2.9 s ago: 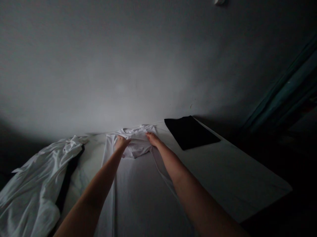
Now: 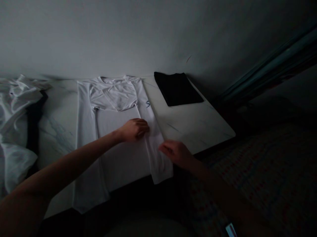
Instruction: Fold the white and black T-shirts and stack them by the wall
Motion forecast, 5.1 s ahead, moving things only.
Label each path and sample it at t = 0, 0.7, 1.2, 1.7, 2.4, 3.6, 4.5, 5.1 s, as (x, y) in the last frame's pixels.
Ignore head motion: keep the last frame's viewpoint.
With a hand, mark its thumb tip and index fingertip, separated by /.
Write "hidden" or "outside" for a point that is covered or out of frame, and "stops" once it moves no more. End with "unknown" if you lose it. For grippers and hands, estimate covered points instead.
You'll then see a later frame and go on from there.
white T-shirt with blue logo: (120, 128) (121, 134) (120, 132) (120, 132) (112, 119) (115, 100) (128, 137) (126, 136)
right hand: (157, 148)/(158, 151) (168, 176)/(154, 167) (134, 114)/(131, 104) (170, 166)/(160, 168) (153, 106)/(151, 108) (142, 96)/(144, 93) (153, 101)/(152, 98) (152, 102)/(153, 101)

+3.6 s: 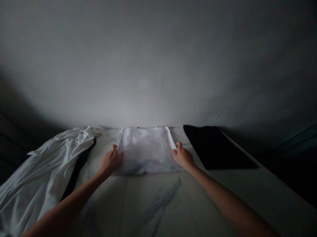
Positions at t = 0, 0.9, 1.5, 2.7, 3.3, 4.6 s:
white T-shirt with blue logo: (147, 151) (156, 206) (153, 204) (159, 207) (160, 200) (157, 206)
left hand: (122, 151)/(118, 148) (125, 160)/(125, 153) (130, 160)/(126, 157) (128, 165)/(123, 163) (122, 163)/(126, 155) outside/(113, 224)
right hand: (174, 149)/(175, 145) (188, 159)/(186, 154) (185, 159)/(187, 157) (184, 163)/(188, 161) (185, 159)/(184, 155) outside/(199, 209)

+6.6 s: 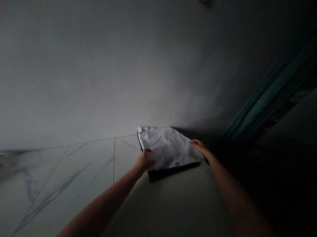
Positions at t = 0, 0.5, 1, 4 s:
white T-shirt with blue logo: (168, 147) (169, 154) (167, 153) (163, 165)
right hand: (190, 142)/(188, 141) (191, 145)/(191, 142) (194, 150)/(197, 153) (126, 212)/(132, 200)

